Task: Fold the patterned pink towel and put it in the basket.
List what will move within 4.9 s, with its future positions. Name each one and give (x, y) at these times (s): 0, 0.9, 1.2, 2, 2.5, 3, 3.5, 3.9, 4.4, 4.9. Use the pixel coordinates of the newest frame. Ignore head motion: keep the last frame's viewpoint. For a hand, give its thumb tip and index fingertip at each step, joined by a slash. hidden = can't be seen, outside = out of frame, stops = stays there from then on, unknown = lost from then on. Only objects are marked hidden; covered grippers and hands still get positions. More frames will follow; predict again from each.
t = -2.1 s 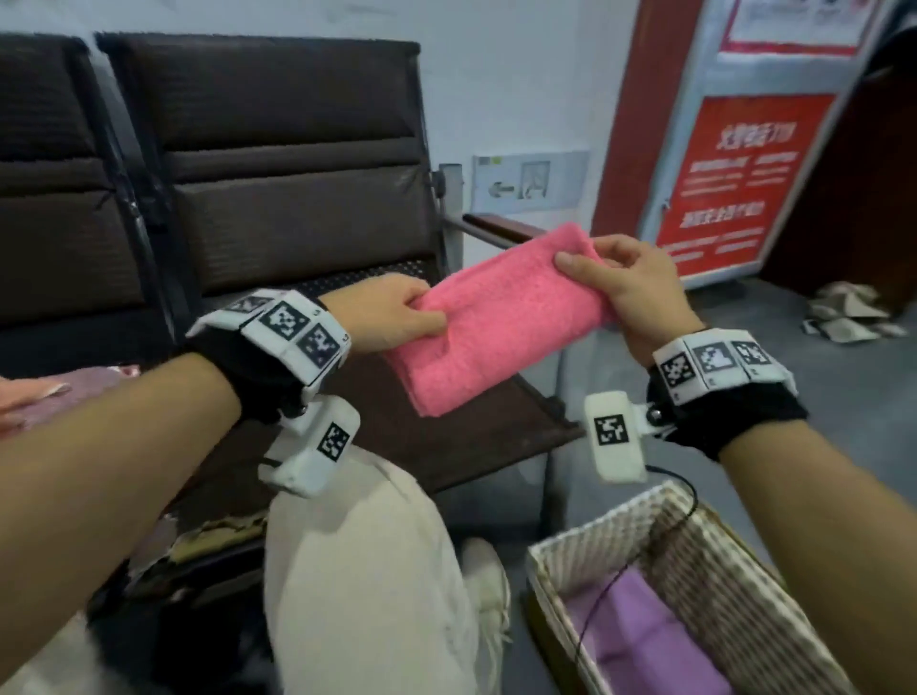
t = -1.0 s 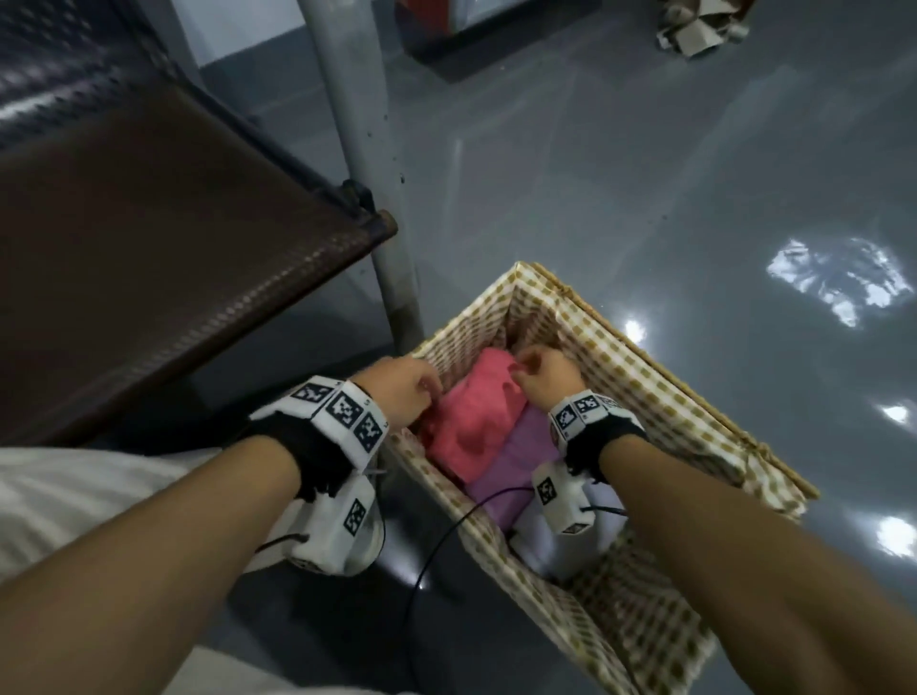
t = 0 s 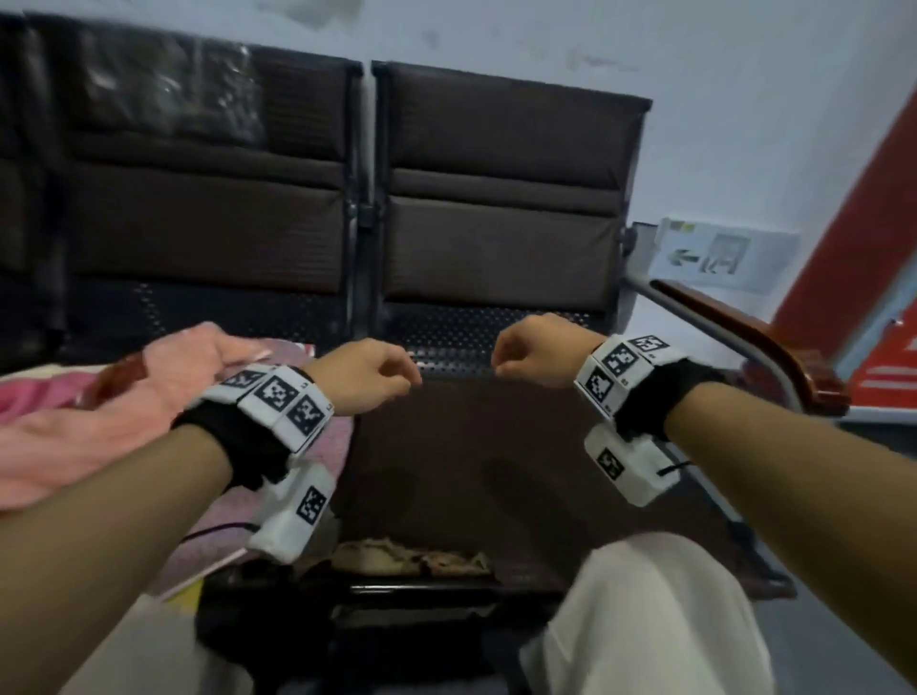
patterned pink towel: (251, 494) (251, 494) (266, 481) (355, 413) (442, 422) (427, 419) (432, 396) (418, 477) (410, 481) (418, 442)
left hand: (411, 385)/(424, 386) (263, 455)/(268, 441) (324, 452)/(294, 455) (373, 349)/(367, 370) (450, 347)/(443, 348) (419, 336)/(427, 353) (362, 272)/(381, 295) (385, 407)/(382, 398) (365, 465)/(328, 449) (349, 407)/(358, 398)
right hand: (495, 371)/(493, 372) (304, 495)/(313, 490) (335, 425)/(344, 424) (430, 368)/(417, 371) (480, 329)/(475, 340) (431, 418)/(433, 374) (479, 344)/(470, 353) (468, 415)/(478, 398) (482, 499)/(500, 502) (483, 358)/(486, 363)

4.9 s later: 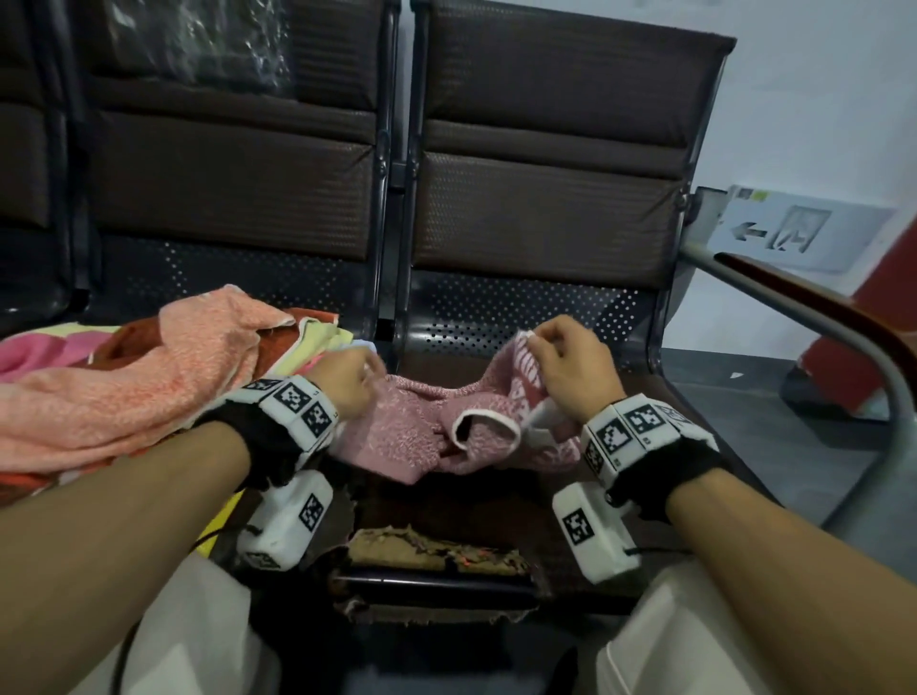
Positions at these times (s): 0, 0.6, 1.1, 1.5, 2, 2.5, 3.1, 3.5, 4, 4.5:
patterned pink towel: (451, 423) (425, 417) (454, 410) (464, 417) (451, 410) (462, 423) (438, 425) (442, 436) (431, 448) (458, 402)
left hand: (374, 380)/(385, 370) (434, 361)/(435, 329) (413, 281)/(404, 295) (401, 289)/(410, 296) (448, 320)/(454, 323) (476, 357)/(473, 343) (388, 283)/(394, 292) (331, 245)/(340, 292) (334, 267)/(337, 290) (305, 246)/(320, 274)
right hand: (529, 330)/(531, 337) (457, 354)/(463, 373) (507, 318)/(501, 318) (504, 355)/(512, 358) (473, 323)/(461, 333) (470, 324)/(468, 342) (484, 404)/(500, 424) (542, 426)/(551, 414) (544, 442)/(552, 427) (605, 341)/(621, 343)

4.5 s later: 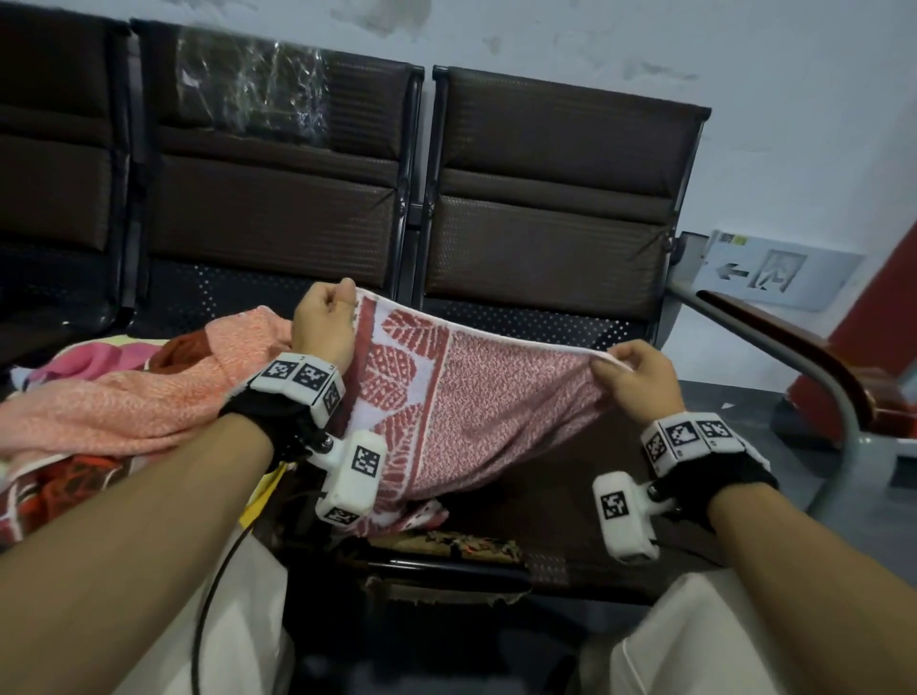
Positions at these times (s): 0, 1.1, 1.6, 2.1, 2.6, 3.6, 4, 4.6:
patterned pink towel: (466, 408) (495, 409) (489, 416) (483, 428) (474, 430) (477, 429) (484, 429) (526, 387)
left hand: (346, 276)/(355, 299) (373, 291)/(377, 310) (450, 299)/(449, 320) (470, 337)/(461, 343) (474, 338)/(480, 351) (427, 340)/(434, 352) (460, 319)/(440, 359) (475, 275)/(453, 277)
right hand: (591, 362)/(604, 363) (615, 337)/(616, 359) (517, 336)/(510, 326) (493, 356)/(496, 362) (472, 351)/(484, 361) (512, 374)/(511, 365) (517, 370)/(523, 372) (570, 253)/(585, 268)

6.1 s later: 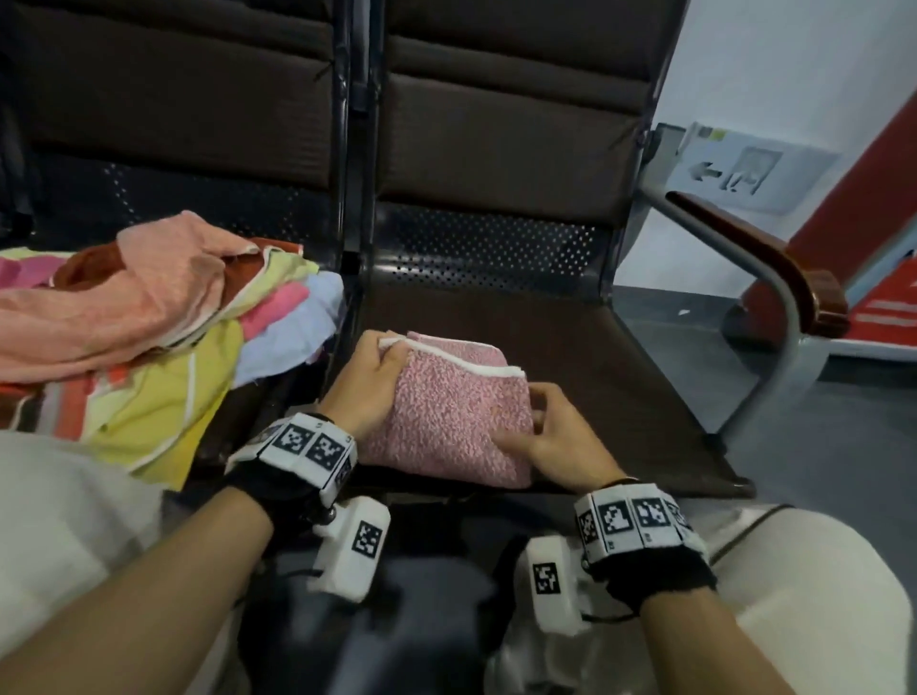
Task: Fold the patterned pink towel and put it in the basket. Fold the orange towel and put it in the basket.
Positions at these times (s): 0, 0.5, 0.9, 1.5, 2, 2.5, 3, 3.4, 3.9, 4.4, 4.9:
patterned pink towel: (451, 413) (450, 382) (439, 385) (447, 385) (443, 360) (450, 364) (561, 281) outside outside outside outside
left hand: (403, 343)/(403, 344) (412, 336)/(402, 298) (386, 375)/(417, 349) (398, 391)/(396, 391) (398, 342)/(397, 335) (407, 361)/(400, 352) (542, 314)/(548, 224) (763, 392)/(782, 396) outside/(766, 668) outside (768, 562)/(776, 570)
right hand: (490, 430)/(514, 394) (493, 373)/(514, 355) (475, 439)/(467, 397) (492, 431)/(487, 390) (485, 360)/(491, 356) (486, 351)/(502, 362) (592, 246)/(603, 208) outside outside outside (792, 622)/(777, 605)

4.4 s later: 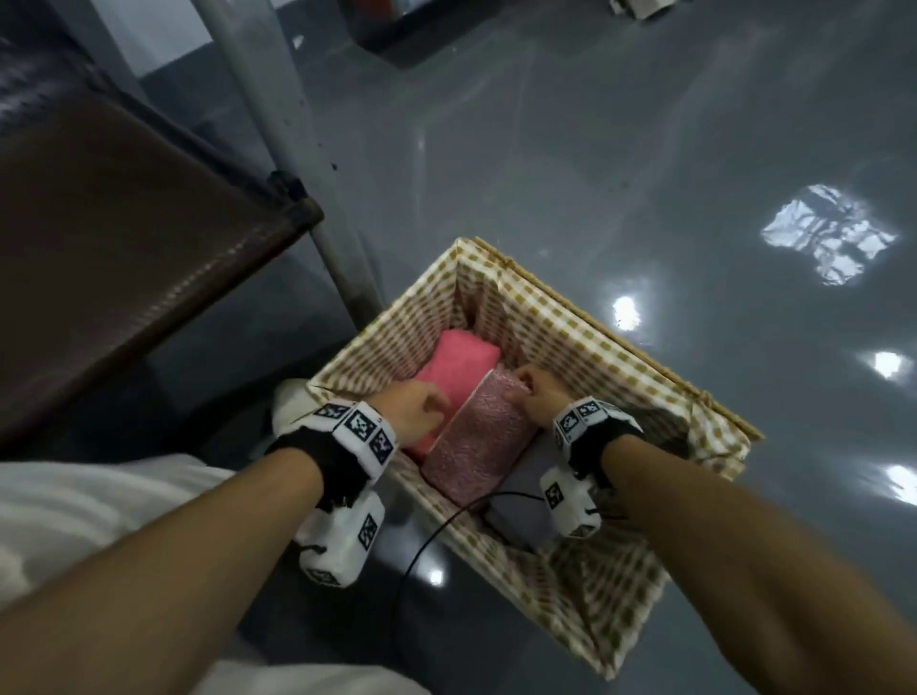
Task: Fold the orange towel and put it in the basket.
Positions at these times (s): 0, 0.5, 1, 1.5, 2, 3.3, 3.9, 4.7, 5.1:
patterned pink towel: (480, 434) (473, 460) hidden hidden hidden hidden hidden hidden hidden
left hand: (440, 411)/(451, 403) (300, 284)/(313, 286) unknown
right hand: (505, 390)/(514, 380) (411, 305)/(400, 300) outside outside outside outside outside outside outside

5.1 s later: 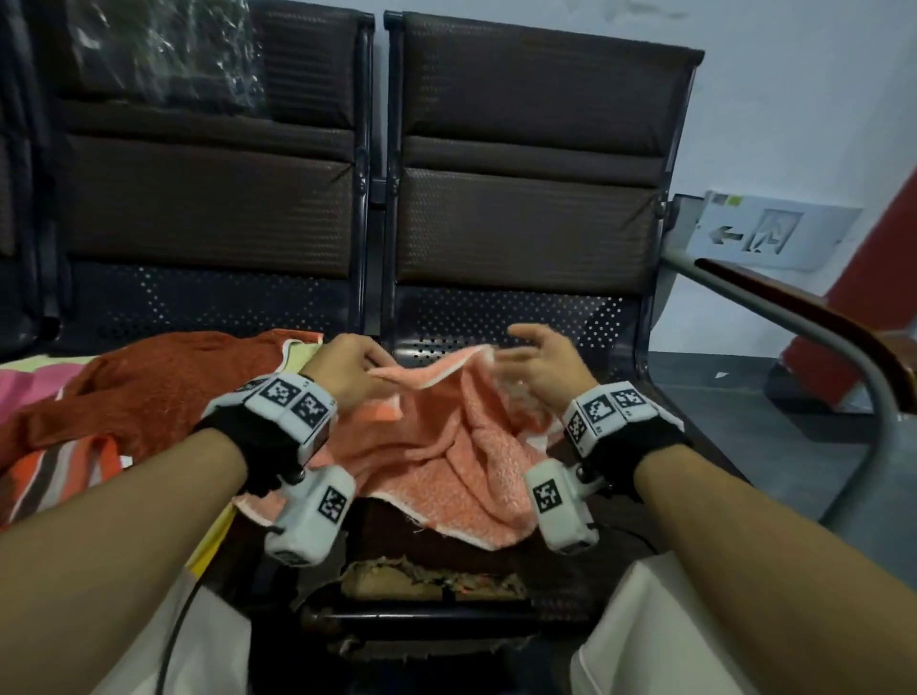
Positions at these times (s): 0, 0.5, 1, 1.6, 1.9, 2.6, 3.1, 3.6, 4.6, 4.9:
patterned orange towel: (437, 447) (449, 449) (461, 414) (442, 420) (441, 432) (460, 473) (426, 454) (430, 465) (476, 452) (490, 478)
left hand: (403, 388)/(397, 377) (433, 373)/(415, 375) (431, 326)/(444, 329) (390, 317)/(402, 318) (411, 320)/(409, 326) (461, 345)/(476, 351) (344, 300)/(378, 314) (304, 301)/(335, 311) (347, 312)/(353, 308) (367, 360)/(365, 364)
right hand: (491, 371)/(505, 337) (528, 450)/(551, 443) (503, 290)/(523, 264) (477, 346)/(467, 340) (461, 346)/(452, 348) (448, 352)/(467, 376) (438, 431)/(462, 426) (546, 463)/(563, 461) (607, 428)/(629, 423) (630, 446)/(621, 445)

